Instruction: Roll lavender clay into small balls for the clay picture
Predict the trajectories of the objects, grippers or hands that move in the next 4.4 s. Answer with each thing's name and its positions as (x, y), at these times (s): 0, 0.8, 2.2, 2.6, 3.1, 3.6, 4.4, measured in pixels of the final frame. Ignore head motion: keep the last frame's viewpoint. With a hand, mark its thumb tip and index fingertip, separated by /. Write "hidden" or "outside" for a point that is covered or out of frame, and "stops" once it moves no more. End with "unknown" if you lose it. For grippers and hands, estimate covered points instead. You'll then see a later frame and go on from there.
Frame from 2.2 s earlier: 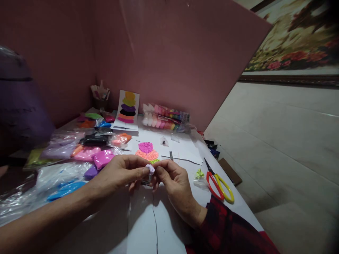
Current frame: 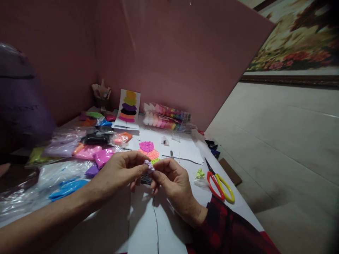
small lump of lavender clay: (149, 167) (150, 166) (146, 158) (145, 164) (144, 163) (144, 165) (143, 159)
left hand: (154, 166)/(151, 168) (153, 165)/(151, 168) (151, 161)/(153, 162) (148, 166)/(154, 156) (147, 161)/(151, 157) (148, 152)/(144, 169) (147, 155)/(154, 156)
right hand: (152, 170)/(154, 169) (151, 173)/(154, 168) (170, 156)/(152, 155) (168, 159)/(151, 159) (167, 160)/(152, 163) (164, 163)/(148, 172) (164, 163)/(150, 173)

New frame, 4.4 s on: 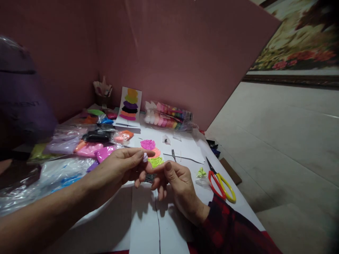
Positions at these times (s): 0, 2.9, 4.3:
clear bag of lavender clay: (66, 142) (117, 137) (153, 165)
left hand: (150, 153)/(156, 154) (116, 131)/(112, 130) (145, 160)/(146, 163)
right hand: (166, 161)/(152, 171) (160, 167)/(152, 169) (158, 163)/(156, 167)

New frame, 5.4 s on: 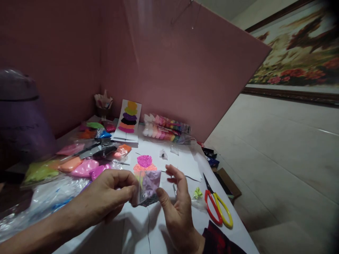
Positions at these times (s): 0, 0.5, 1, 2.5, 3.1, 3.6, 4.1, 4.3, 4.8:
clear bag of lavender clay: (148, 187) (140, 185) (143, 183) (139, 193) stops
left hand: (139, 190)/(136, 200) (148, 199)/(142, 211) (142, 194)/(133, 210) (150, 190)/(140, 204) (155, 192)/(144, 204) (152, 184)/(138, 202) (152, 187)/(139, 203) (151, 186)/(138, 203) (153, 188)/(144, 204)
right hand: (162, 189)/(168, 172) (153, 201)/(147, 205) (155, 206)/(147, 200) (150, 200)/(147, 194) (149, 201)/(145, 195) (155, 194)/(155, 197) (152, 198)/(146, 196) (152, 197)/(151, 201) (150, 199)/(147, 201)

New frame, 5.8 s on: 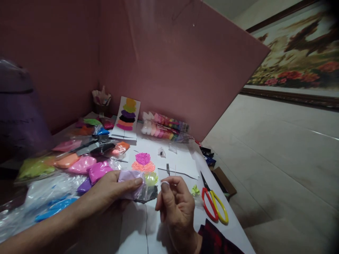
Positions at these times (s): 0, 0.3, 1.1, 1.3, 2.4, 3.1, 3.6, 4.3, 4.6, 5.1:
clear bag of lavender clay: (134, 185) (132, 181) (128, 173) (129, 173) (129, 173) (129, 174) (128, 174) (129, 174) (127, 172) (125, 170)
left hand: (147, 176)/(133, 194) (146, 176)/(132, 191) (138, 169)/(128, 186) (138, 170)/(128, 186) (138, 171)/(129, 184) stops
right hand: (165, 183)/(161, 186) (164, 181)/(163, 179) (156, 185)/(152, 184) (155, 186)/(150, 186) (152, 189)/(148, 191) (154, 187)/(151, 186) (157, 194)/(153, 189) (160, 179)/(155, 191) (156, 186)/(154, 185) (167, 200)/(159, 204)

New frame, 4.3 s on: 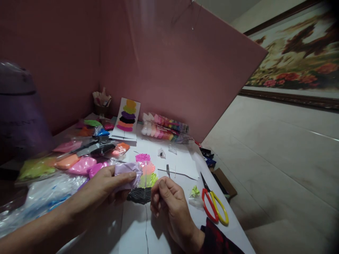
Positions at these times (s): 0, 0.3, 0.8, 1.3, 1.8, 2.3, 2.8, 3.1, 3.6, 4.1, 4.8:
right hand: (160, 179)/(155, 191) (157, 187)/(154, 185) (168, 201)/(159, 205) (156, 222)/(159, 221) (156, 188)/(157, 192) (157, 180)/(154, 192) (154, 185)/(153, 188) (157, 178)/(148, 186) (165, 172)/(153, 195) (162, 175)/(155, 186) (159, 179)/(155, 181)

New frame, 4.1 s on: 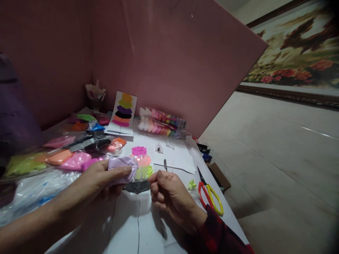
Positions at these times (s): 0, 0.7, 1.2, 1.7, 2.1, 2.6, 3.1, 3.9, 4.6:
clear bag of lavender clay: (123, 169) (123, 169) (133, 176) (141, 186) (140, 199) (139, 208) (138, 217) (139, 203) (136, 213)
left hand: (134, 166)/(124, 179) (134, 166)/(124, 179) (144, 173)/(137, 188) (132, 162)/(132, 163) (142, 188)/(137, 190) (143, 190)/(138, 195) (144, 193)/(138, 199) (142, 183)/(137, 190) (143, 191)/(136, 198)
right hand: (159, 170)/(151, 181) (156, 173)/(152, 175) (152, 178)/(152, 185) (159, 177)/(163, 186) (153, 186)/(157, 192) (147, 192)/(150, 193) (146, 195)/(150, 198) (152, 183)/(155, 189) (150, 190)/(153, 197)

